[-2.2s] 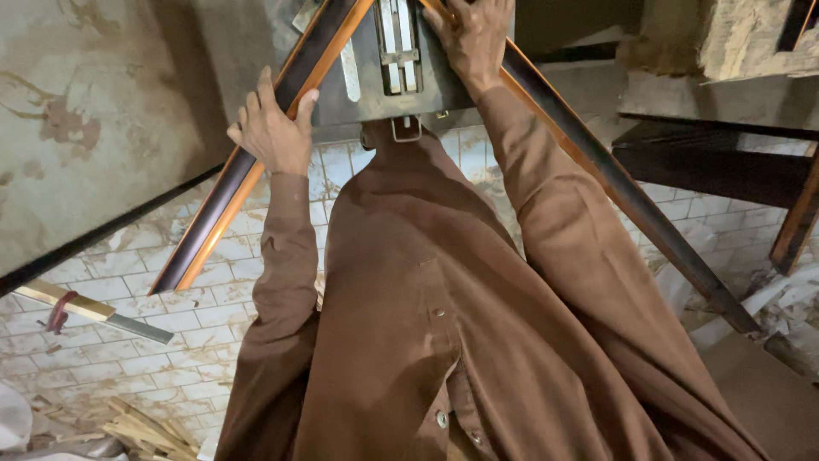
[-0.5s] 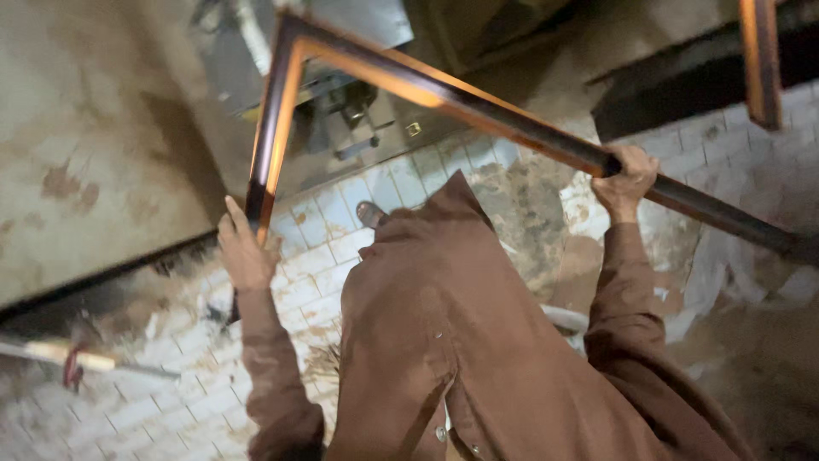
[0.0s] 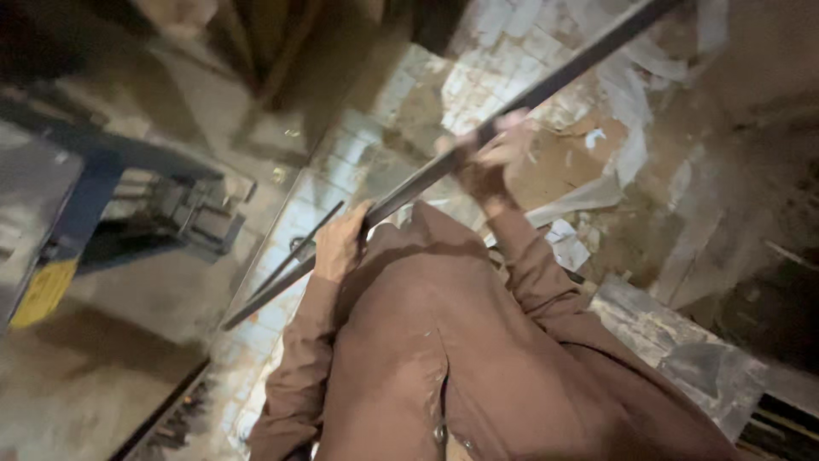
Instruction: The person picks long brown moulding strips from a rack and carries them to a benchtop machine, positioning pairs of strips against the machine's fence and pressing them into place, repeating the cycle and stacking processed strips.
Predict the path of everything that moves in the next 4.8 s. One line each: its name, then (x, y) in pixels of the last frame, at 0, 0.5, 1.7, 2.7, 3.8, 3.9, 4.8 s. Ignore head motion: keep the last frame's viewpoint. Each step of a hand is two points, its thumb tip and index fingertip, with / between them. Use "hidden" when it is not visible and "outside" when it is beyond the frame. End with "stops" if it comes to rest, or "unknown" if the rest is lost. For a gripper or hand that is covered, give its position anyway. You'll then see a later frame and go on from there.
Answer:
L-shaped joined brown moulding: (442, 166) (540, 66) outside outside hidden hidden hidden
left hand: (363, 224)/(369, 198) (416, 166)/(415, 135) (389, 134)/(341, 124) (406, 135)/(355, 135) unknown
right hand: (451, 139)/(478, 120) outside outside unknown

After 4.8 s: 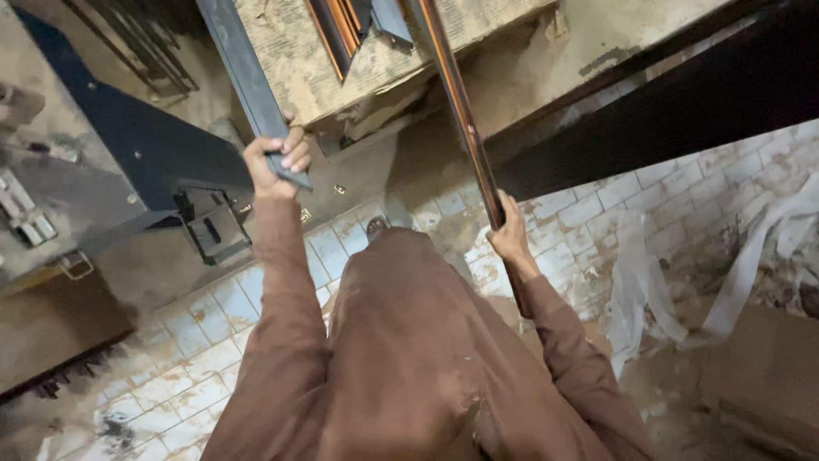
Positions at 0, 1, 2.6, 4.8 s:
long brown moulding strip: (463, 115) (340, 331) (68, 287) outside
shorter brown moulding strip: (243, 70) (168, 268) (8, 305) (18, 343)
left hand: (273, 140)/(292, 114) (237, 368)/(180, 373) (33, 309)/outside (71, 215)/(41, 213)
right hand: (489, 229)/(499, 189) (381, 204)/(419, 161) (206, 189)/(180, 150) (122, 191)/(122, 179)

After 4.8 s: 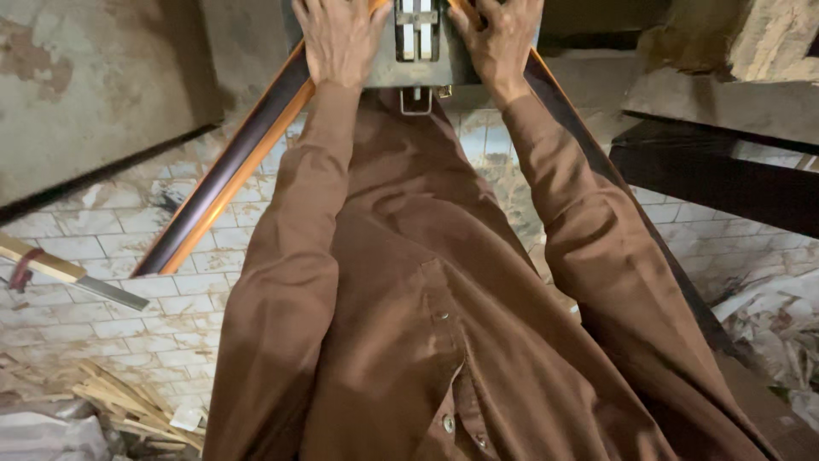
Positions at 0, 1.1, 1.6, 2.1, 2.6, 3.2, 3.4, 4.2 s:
long brown moulding strip: (595, 160) (588, 144) (598, 152) (608, 141) (605, 138) (602, 134) (600, 130) (603, 118)
shorter brown moulding strip: (269, 125) (275, 111) (266, 96) (258, 93) (266, 89) (266, 83) (262, 91) (268, 87)
left hand: (380, 2)/outside (386, 10)/outside outside outside (317, 51)/(267, 26) (319, 52)/(268, 25) (320, 53)/(268, 26) (295, 93)/(240, 31)
right hand: (451, 8)/outside (452, 13)/outside outside outside unknown

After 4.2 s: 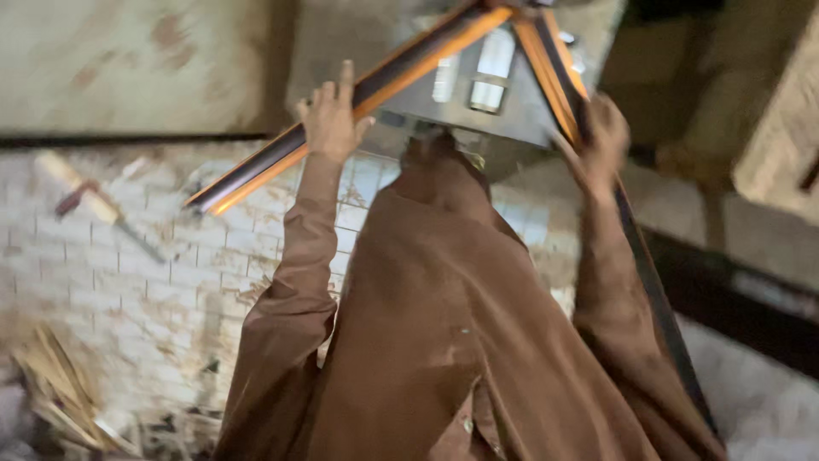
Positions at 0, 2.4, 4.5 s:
long brown moulding strip: (621, 205) (776, 447) hidden
left hand: (367, 120)/(344, 61) (579, 284)/(607, 262) (583, 315)/(586, 286)
right hand: (555, 138)/(595, 100) outside unknown

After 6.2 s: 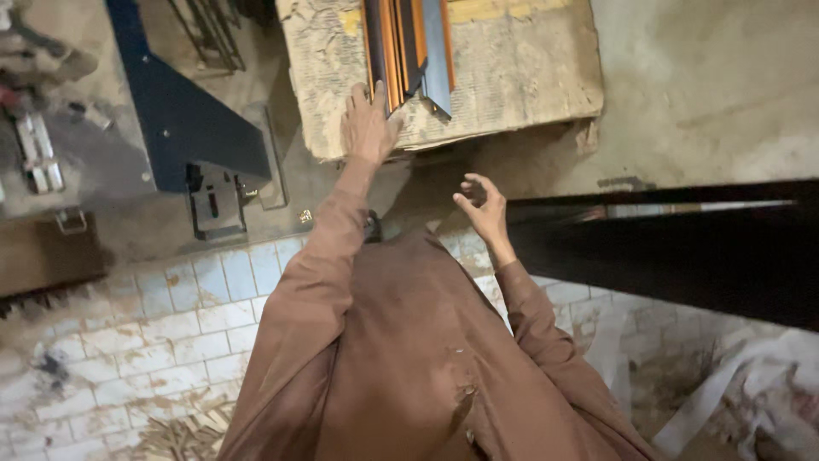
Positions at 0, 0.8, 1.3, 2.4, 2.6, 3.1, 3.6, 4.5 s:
left hand: (400, 122)/(378, 82) (334, 347)/(288, 344) outside (339, 452)/outside (418, 415)/(406, 417) (326, 402)/(314, 399) (325, 422)/(325, 417) outside
right hand: (457, 194)/(467, 174) (292, 293)/(279, 351) outside (177, 421)/(176, 413) (331, 306)/(329, 284) (314, 326)/(315, 308) (259, 378)/(261, 360) (85, 423)/(97, 399)

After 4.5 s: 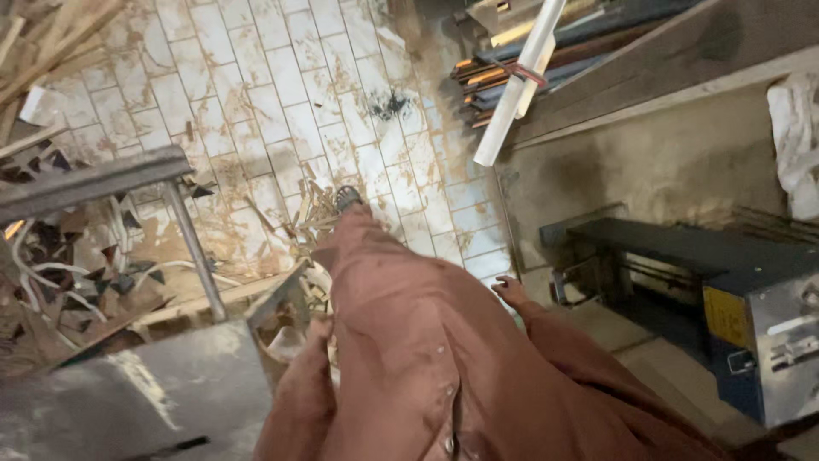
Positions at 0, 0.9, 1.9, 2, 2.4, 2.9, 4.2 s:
bundle of mitred moulding strips: (537, 67) (537, 67) (489, 91) (490, 95) (490, 108) stops
left hand: (342, 305)/(337, 307) (346, 37)/(341, 37) (490, 85)/(495, 70) (488, 92)/(494, 77) (483, 120)/(493, 99) (481, 112)/(490, 101) (490, 124)/(490, 114)
right hand: (479, 277)/(484, 267) (389, 189)/(380, 203) (497, 127)/(488, 139) (493, 128)/(485, 141) (489, 129)/(493, 147) (485, 130)/(486, 140) (494, 131)/(487, 134)

